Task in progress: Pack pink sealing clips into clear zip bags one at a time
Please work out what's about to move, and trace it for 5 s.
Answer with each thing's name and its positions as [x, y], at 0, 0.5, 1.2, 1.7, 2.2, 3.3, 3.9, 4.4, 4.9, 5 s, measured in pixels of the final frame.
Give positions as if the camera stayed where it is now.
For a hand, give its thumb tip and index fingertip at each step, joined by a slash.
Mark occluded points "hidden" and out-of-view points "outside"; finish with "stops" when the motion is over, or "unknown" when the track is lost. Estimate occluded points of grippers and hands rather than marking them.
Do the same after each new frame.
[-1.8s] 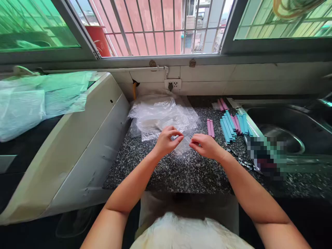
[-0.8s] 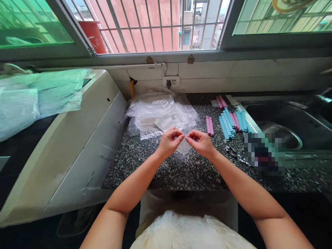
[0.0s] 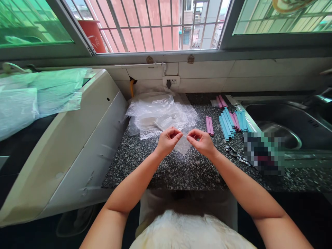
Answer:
small clear zip bag: [183, 145] [183, 144] [182, 142] [180, 140] [180, 140] [189, 130] [190, 131] [188, 135] [181, 141] [181, 140]
left hand: [183, 134]/[182, 137] [185, 136]/[183, 138] [183, 134]/[180, 136] [180, 131]/[177, 134] [179, 130]/[176, 133] [183, 134]/[181, 138] [184, 136]/[183, 141] [183, 135]/[180, 138] [181, 131]/[178, 135] [180, 130]/[178, 135]
right hand: [187, 137]/[188, 139] [186, 137]/[188, 139] [187, 136]/[188, 139] [189, 135]/[190, 138] [188, 135]/[190, 138] [199, 128]/[199, 130] [200, 126]/[200, 130] [196, 130]/[196, 134] [189, 135]/[191, 138] [189, 135]/[191, 139]

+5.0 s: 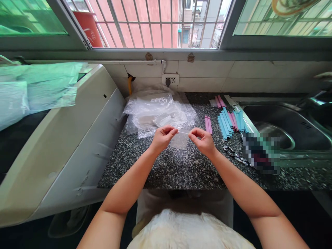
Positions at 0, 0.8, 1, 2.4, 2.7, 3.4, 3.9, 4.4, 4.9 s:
small clear zip bag: [180, 140] [174, 135] [175, 135] [180, 138] [180, 136] [177, 133] stops
left hand: [180, 129]/[178, 134] [172, 123]/[171, 128] [173, 124]/[173, 129] [178, 132]/[176, 135] [178, 131]/[176, 135] [175, 129]/[173, 133] stops
right hand: [188, 134]/[190, 138] [180, 143]/[182, 147] [180, 143]/[182, 146] [188, 134]/[189, 137] [187, 135]/[187, 138] [207, 125]/[206, 127] [206, 127]/[208, 127] [209, 126]/[211, 125] [210, 125]/[213, 124]

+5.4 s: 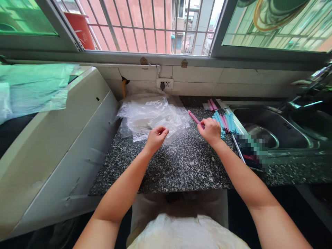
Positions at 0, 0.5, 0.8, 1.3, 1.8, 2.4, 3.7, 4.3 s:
small clear zip bag: [171, 135] [170, 134] [170, 136] [172, 139] [172, 140] [171, 140] [172, 143] [174, 144]
pink sealing clip: [196, 120] [181, 130] [179, 133] [178, 135] [177, 135] [177, 136] [178, 139] [179, 139]
left hand: [168, 130]/[167, 134] [167, 130]/[166, 134] [168, 130]/[167, 133] [171, 132]/[172, 133] [171, 132]/[172, 132] [170, 128]/[169, 136] [172, 131]/[169, 139] [175, 132]/[171, 140]
right hand: [199, 125]/[200, 125] [186, 134]/[187, 135] [185, 137]/[185, 137] [184, 139]/[184, 140] [183, 140]/[184, 141] [183, 141]/[183, 142] stops

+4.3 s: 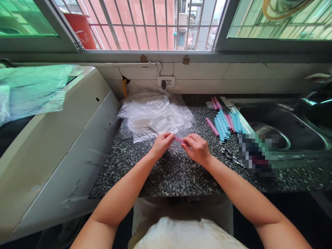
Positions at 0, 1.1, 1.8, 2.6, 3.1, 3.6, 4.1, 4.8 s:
small clear zip bag: [175, 145] [175, 147] [176, 147] [176, 147] [176, 147] [175, 145] [172, 141] [168, 139]
pink sealing clip: [180, 140] [180, 142] [181, 142] [181, 142] [181, 142] [183, 141] [182, 139] [188, 138]
left hand: [176, 133]/[172, 142] [177, 134]/[174, 143] [177, 134]/[176, 142] [177, 134]/[174, 142] [176, 133]/[173, 143] [174, 132]/[172, 141] [169, 128]/[169, 138] [165, 126]/[165, 134]
right hand: [182, 143]/[183, 142] [183, 145]/[184, 145] [184, 144]/[184, 145] [183, 145]/[183, 145] [184, 145]/[184, 143] [186, 144]/[186, 142] [189, 142]/[191, 140] [194, 140]/[196, 139]

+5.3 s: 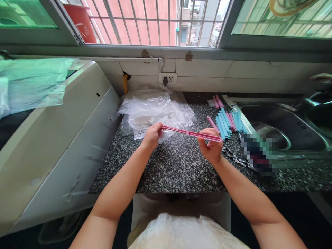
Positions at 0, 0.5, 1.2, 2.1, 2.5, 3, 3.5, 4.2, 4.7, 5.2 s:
small clear zip bag: [165, 134] [167, 135] [166, 134] [169, 137] [170, 137] [170, 137] [172, 137] [173, 137] [174, 135] [176, 137]
pink sealing clip: [188, 133] [189, 132] [189, 133] [192, 139] [192, 139] [192, 138] [193, 138] [195, 137] [199, 132] [194, 137]
left hand: [163, 122]/[162, 128] [165, 122]/[163, 127] [163, 122]/[162, 129] [166, 124]/[165, 134] [168, 123]/[166, 134] [169, 123]/[167, 131] [170, 127]/[169, 130] [172, 129]/[171, 130] [172, 128]/[173, 129] [175, 130]/[175, 132]
right hand: [199, 137]/[200, 135] [202, 135]/[201, 134] [198, 137]/[199, 135] [187, 141]/[191, 136] [188, 140]/[189, 138] [188, 139]/[190, 138] [189, 138]/[191, 138] [191, 137]/[192, 137] [195, 132]/[197, 130] [189, 137]/[191, 135]

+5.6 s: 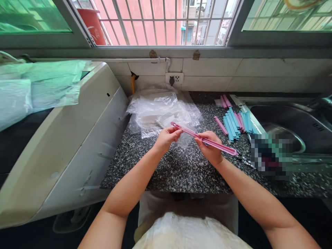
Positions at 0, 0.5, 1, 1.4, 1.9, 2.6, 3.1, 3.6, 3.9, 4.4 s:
pink sealing clip: [200, 138] [198, 138] [197, 139] [193, 137] [194, 136] [196, 140] [196, 140] [195, 139] [193, 138] [191, 137]
left hand: [184, 130]/[182, 133] [183, 130]/[180, 132] [181, 129]/[178, 130] [177, 126]/[174, 128] [177, 126]/[173, 127] [180, 128]/[178, 131] [181, 129]/[180, 132] [183, 130]/[181, 133] [183, 130]/[181, 133] [185, 132]/[182, 134]

